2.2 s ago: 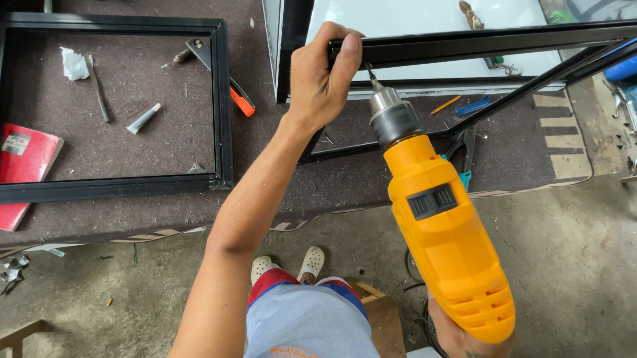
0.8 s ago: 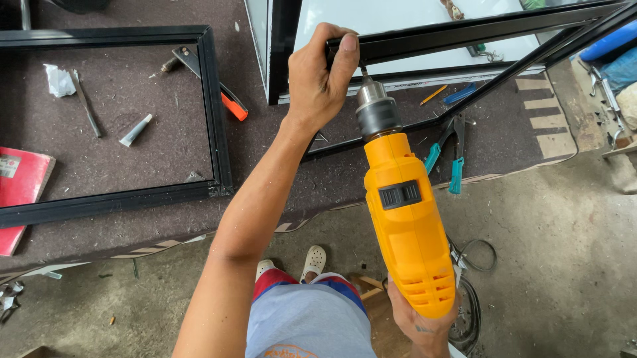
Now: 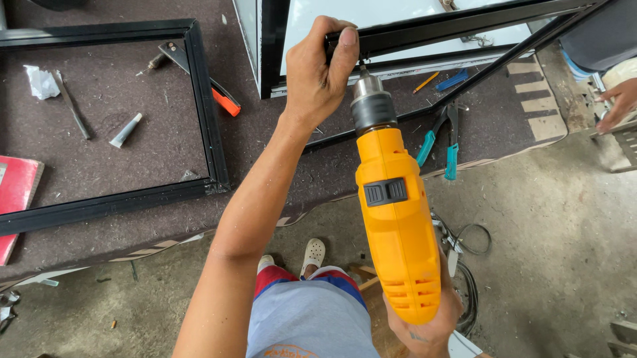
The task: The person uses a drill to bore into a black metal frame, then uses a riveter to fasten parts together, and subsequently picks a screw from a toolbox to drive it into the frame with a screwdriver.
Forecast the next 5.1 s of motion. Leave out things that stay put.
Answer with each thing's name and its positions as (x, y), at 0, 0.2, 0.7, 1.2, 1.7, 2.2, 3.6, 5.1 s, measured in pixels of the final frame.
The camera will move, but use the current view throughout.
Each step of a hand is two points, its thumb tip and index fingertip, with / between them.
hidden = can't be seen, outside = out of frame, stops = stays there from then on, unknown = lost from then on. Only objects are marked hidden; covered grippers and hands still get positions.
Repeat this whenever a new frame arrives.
yellow electric drill: (394, 209) (412, 207) (398, 204) (401, 205) (408, 191) (415, 218) (527, 135) (523, 134)
black metal frame with white printed film on one side: (448, 75) (447, 78) (438, 77) (430, 77) (433, 73) (426, 74) (420, 100) (409, 55)
left hand: (355, 38)/(352, 38) (354, 39)/(354, 39) (344, 25)/(345, 31) (342, 26)/(344, 30) (347, 29)/(348, 30) (343, 29)/(345, 32) (311, 78)/(293, 58) (318, 55)/(347, 38)
right hand: (388, 285)/(421, 256) (409, 286)/(442, 257) (376, 262)/(401, 241) (381, 266)/(413, 243) (384, 256)/(408, 229) (394, 293)/(418, 277) (517, 142)/(507, 140) (353, 75)/(356, 75)

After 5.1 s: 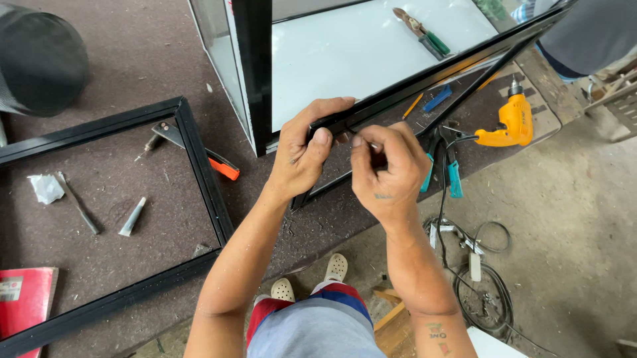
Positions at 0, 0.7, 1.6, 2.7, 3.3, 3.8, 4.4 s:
black metal frame with white printed film on one side: (408, 111) (428, 117) (429, 116) (427, 113) (432, 119) (436, 101) (443, 103)
hand riveter with teal grips: (443, 161) (451, 156) (577, 178) (388, 219) (369, 206) (367, 207) (369, 222)
left hand: (327, 130)/(347, 104) (338, 135)/(316, 108) (330, 142)/(304, 120) (367, 139)/(362, 108) (387, 168)/(367, 111) (387, 162)/(369, 110) (389, 168)/(380, 119)
right hand: (359, 134)/(363, 135) (420, 163)/(439, 153) (554, 192)/(570, 182) (380, 234)/(391, 220) (368, 223)/(368, 205) (353, 277)/(312, 231) (325, 271)/(319, 225)

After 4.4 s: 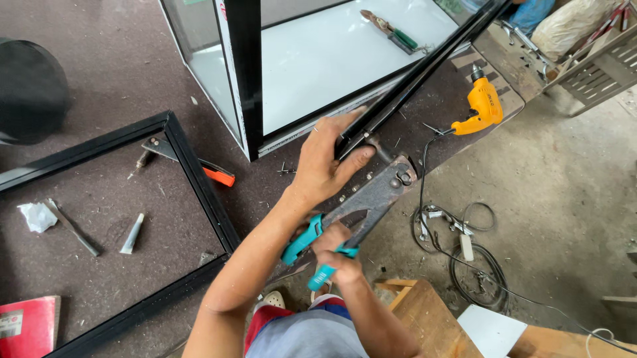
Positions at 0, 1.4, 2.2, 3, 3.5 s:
black metal frame with white printed film on one side: (410, 87) (425, 81) (412, 76) (419, 75) (423, 80)
left hand: (372, 153)/(357, 109) (369, 125)/(363, 102) (369, 129)/(338, 133) (376, 130)/(347, 133) (376, 143)/(353, 131)
right hand: (327, 258)/(314, 217) (352, 259)/(300, 211) (332, 258)/(325, 217) (355, 259)/(310, 212) (322, 264)/(314, 233)

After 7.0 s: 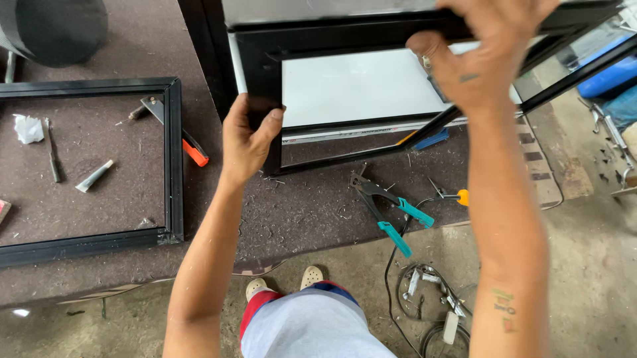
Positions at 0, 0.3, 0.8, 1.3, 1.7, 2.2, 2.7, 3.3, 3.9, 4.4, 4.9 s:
black metal frame with white printed film on one side: (383, 94) (373, 82) (392, 68) (400, 83) (497, 170) outside (471, 131) (396, 78) (380, 65) (367, 66) (359, 68)
left hand: (280, 114)/(274, 99) (258, 106)/(256, 103) (259, 156)/(216, 137) (283, 102)/(250, 78) (364, 115)/(346, 87) (528, 197)/(543, 164) (343, 142)/(340, 141) (280, 105)/(279, 106) (267, 93)/(264, 90) (258, 94)/(256, 93) (257, 92)/(257, 92)

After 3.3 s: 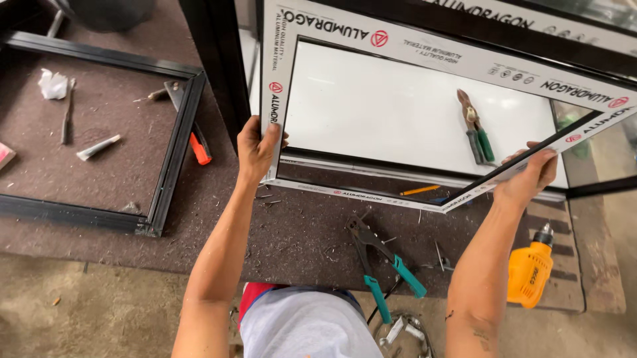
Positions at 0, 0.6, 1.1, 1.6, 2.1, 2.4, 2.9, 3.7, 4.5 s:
black metal frame with white printed film on one side: (408, 129) (396, 110) (380, 109) (374, 107) (370, 107) (387, 110) (411, 108) (429, 120) (445, 156)
left hand: (276, 125)/(279, 124) (269, 109)/(269, 104) (258, 108)/(259, 105) (256, 106)/(259, 105) (259, 106)/(260, 104) (273, 122)/(255, 103) (292, 138)/(273, 115) (319, 149)/(304, 142) (265, 157)/(271, 137)
right hand: (553, 155)/(533, 152) (548, 132)/(532, 130) (537, 126)/(520, 126) (453, 164)/(485, 136) (432, 179)/(442, 171) (434, 174)/(447, 170) (443, 180)/(456, 174) (454, 185)/(478, 173) (497, 220)/(505, 221)

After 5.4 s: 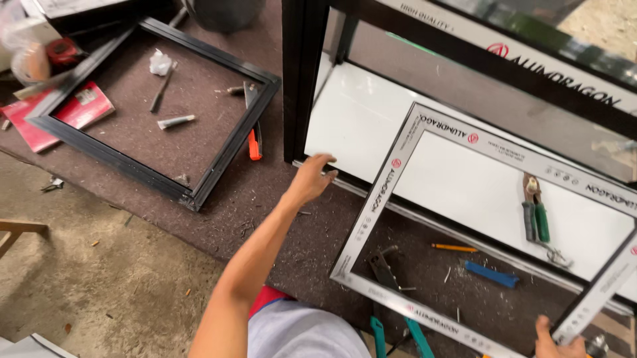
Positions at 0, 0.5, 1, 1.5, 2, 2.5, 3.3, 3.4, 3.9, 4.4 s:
black metal frame with white printed film on one side: (488, 234) (460, 217) (459, 197) (463, 192) stops
left hand: (333, 170)/(335, 160) (369, 209)/(355, 189) (381, 201)/(367, 180) (320, 114)/(265, 94) (318, 67)/(266, 43) (319, 65)/(271, 42) (326, 65)/(277, 45) (326, 66)/(278, 45) (323, 63)/(281, 41) (330, 40)/outside
right hand: (541, 309)/(555, 313) (532, 296)/(550, 300) (528, 270)/(544, 268) (501, 228)/(516, 220) (295, 57)/(316, 26) (298, 32)/(307, 22) (304, 30)/(313, 23) (304, 31)/(313, 22) (305, 41)/(320, 13) (301, 41)/(319, 34)

